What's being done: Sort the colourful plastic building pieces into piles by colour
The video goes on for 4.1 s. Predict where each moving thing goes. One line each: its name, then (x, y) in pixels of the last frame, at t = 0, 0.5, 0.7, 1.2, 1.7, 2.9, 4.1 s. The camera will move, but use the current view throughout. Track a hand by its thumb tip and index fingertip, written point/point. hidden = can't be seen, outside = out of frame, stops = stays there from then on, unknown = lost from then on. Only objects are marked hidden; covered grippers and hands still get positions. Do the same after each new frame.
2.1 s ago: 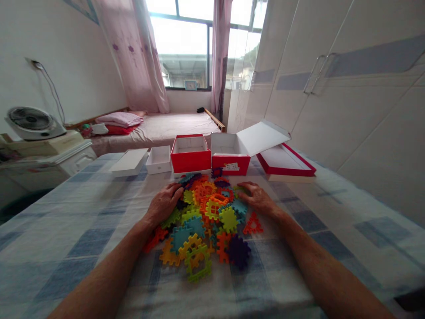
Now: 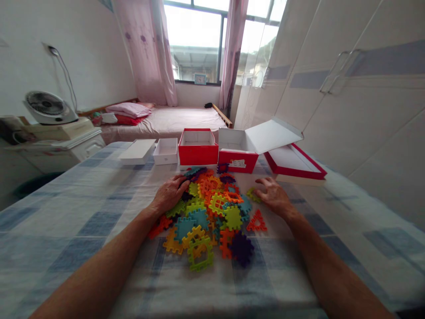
orange square frame piece: (232, 192) (235, 195) (238, 186) (238, 186) (248, 182) (268, 225) (326, 209)
orange triangle piece: (257, 222) (257, 222) (257, 222) (257, 222) (257, 222) (255, 234) hidden
right hand: (254, 189)/(254, 183) (238, 206)/(232, 191) (245, 188)/(239, 189) (233, 190)/(236, 188) (247, 178)/(245, 182) (259, 231)/(256, 219) (215, 199)/(217, 195)

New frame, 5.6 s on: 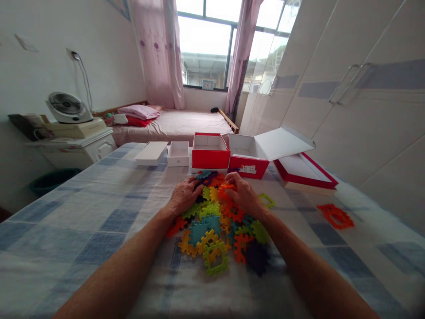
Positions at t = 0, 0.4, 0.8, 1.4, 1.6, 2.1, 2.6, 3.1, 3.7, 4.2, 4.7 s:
orange gear-edged pieces: (226, 192) (239, 211) (243, 204) (326, 209) (323, 212) stops
bunch of orange toothed pieces: (177, 226) (177, 226) (177, 226) (177, 226) (177, 226) (178, 221) (171, 218) (178, 243) (171, 248) (174, 235) (175, 234)
left hand: (203, 185)/(202, 184) (203, 186)/(202, 183) (203, 186)/(201, 183) (202, 183)/(201, 179) (192, 173)/(193, 171) (180, 230)/(181, 215) (165, 220)/(173, 211) (172, 224)/(182, 212) (163, 265)/(176, 268) (173, 232)/(177, 229) (175, 233)/(176, 222)
right hand: (229, 188)/(227, 180) (240, 207)/(238, 207) (244, 200)/(241, 199) (330, 203)/(332, 197) (330, 202)/(337, 195) (313, 201)/(312, 193) (312, 203)/(309, 196) (310, 203)/(307, 196) (309, 204)/(306, 198) stops

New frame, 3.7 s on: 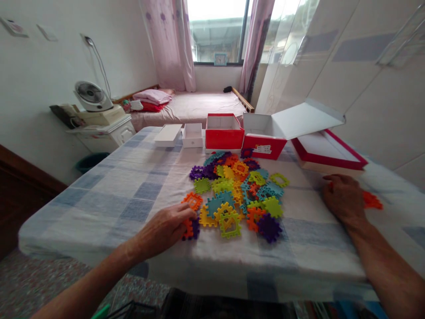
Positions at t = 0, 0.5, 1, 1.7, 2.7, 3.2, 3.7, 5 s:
bunch of orange toothed pieces: (190, 213) (192, 204) (193, 203) (231, 213) (252, 211) (264, 186) (323, 182) (330, 180)
left hand: (185, 224)/(195, 227) (191, 202)/(194, 200) (193, 202)/(193, 194) (227, 213)/(232, 206) (248, 212)/(248, 208) (267, 187)/(262, 183) (222, 163)/(225, 159) (224, 157)/(223, 161)
right hand: (327, 183)/(325, 177) (328, 183)/(324, 178) (327, 183)/(323, 180) (326, 185)/(321, 181) (326, 183)/(320, 177) (269, 187)/(260, 184) (328, 178)/(330, 176) (301, 180)/(296, 180)

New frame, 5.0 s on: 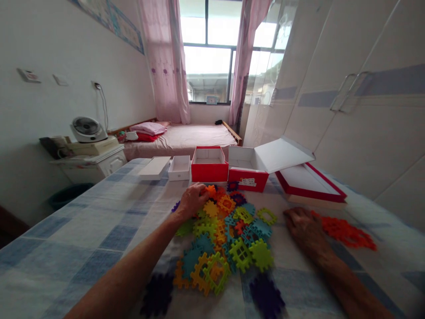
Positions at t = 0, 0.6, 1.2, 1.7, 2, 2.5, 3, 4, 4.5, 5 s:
bunch of orange solid pieces: (211, 191) (224, 189) (224, 190) (229, 198) (228, 198) (223, 189) (227, 207) (226, 205) (254, 206) (290, 216)
left hand: (209, 192)/(208, 196) (223, 193)/(222, 188) (222, 189)/(219, 191) (226, 192)/(224, 189) (226, 195)/(227, 188) (222, 183)/(221, 182) (228, 204)/(229, 201) (225, 202)/(220, 198) (250, 197)/(244, 187) (274, 208)/(265, 198)
right hand: (288, 216)/(284, 214) (288, 216)/(283, 214) (289, 216)/(284, 214) (288, 216)/(283, 215) (288, 216)/(284, 214) (289, 216)/(284, 215) (289, 217)/(283, 214) (289, 217)/(283, 215) (268, 209)/(262, 198) (294, 214)/(288, 206)

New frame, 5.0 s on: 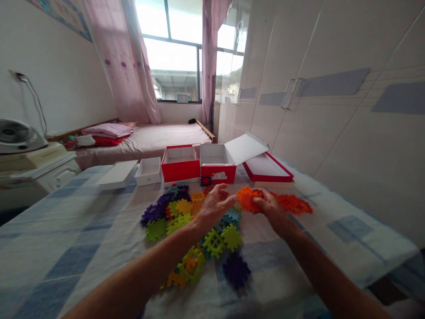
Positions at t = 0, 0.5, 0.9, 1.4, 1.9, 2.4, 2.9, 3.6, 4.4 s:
bunch of orange solid pieces: (249, 198) (283, 207) (273, 215) stops
small orange gear piece: hidden hidden hidden (167, 195) (163, 195) (166, 197) (172, 200) (195, 211) hidden
small orange open piece: hidden (211, 196) (211, 196) (211, 196) (206, 191) (212, 197) (218, 217) (201, 209) hidden
small red-orange toothed piece: (213, 218) (213, 218) (213, 218) (213, 218) (213, 218) (213, 218) (217, 223) (200, 216) hidden
left hand: (237, 195)/(231, 188) (174, 204)/(175, 202) (173, 215)/(178, 199) (165, 198)/(165, 198) (161, 197)/(161, 198) (165, 200)/(165, 200) (170, 202)/(169, 203) (191, 214)/(192, 215) (193, 229)/(201, 219)
right hand: (255, 197)/(251, 192) (285, 196)/(288, 190) (243, 198)/(240, 191) (234, 198)/(230, 192) (205, 193)/(209, 191) (216, 196)/(214, 197) (218, 215)/(215, 213) (204, 208)/(204, 208) unknown

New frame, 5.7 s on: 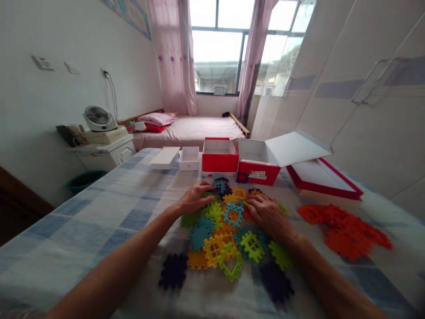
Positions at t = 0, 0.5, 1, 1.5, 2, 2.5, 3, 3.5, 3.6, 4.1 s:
orange toothed tile: (248, 213) (248, 213) (248, 213) (248, 213) (248, 213) (248, 213) (248, 213) (259, 203) (265, 198) (332, 216)
teal square frame piece: (233, 214) (233, 214) (233, 214) (233, 214) (233, 214) (233, 214) (233, 214) (243, 216) (242, 211) (224, 198)
left hand: (214, 197)/(217, 189) (198, 238)/(208, 229) (161, 268)/(184, 242) (224, 234)/(228, 228) (228, 209)/(229, 207) (218, 199)/(220, 197) (201, 184)/(204, 183) (235, 233)/(241, 219) (233, 228)/(238, 220) (217, 196)/(216, 200)
right hand: (249, 206)/(245, 205) (255, 208)/(250, 199) (254, 227)/(247, 204) (256, 201)/(249, 198) (261, 206)/(256, 195) (254, 219)/(248, 206) (252, 213)/(249, 198) (257, 204)/(255, 200) (262, 200)/(260, 196) (326, 213)/(321, 204)

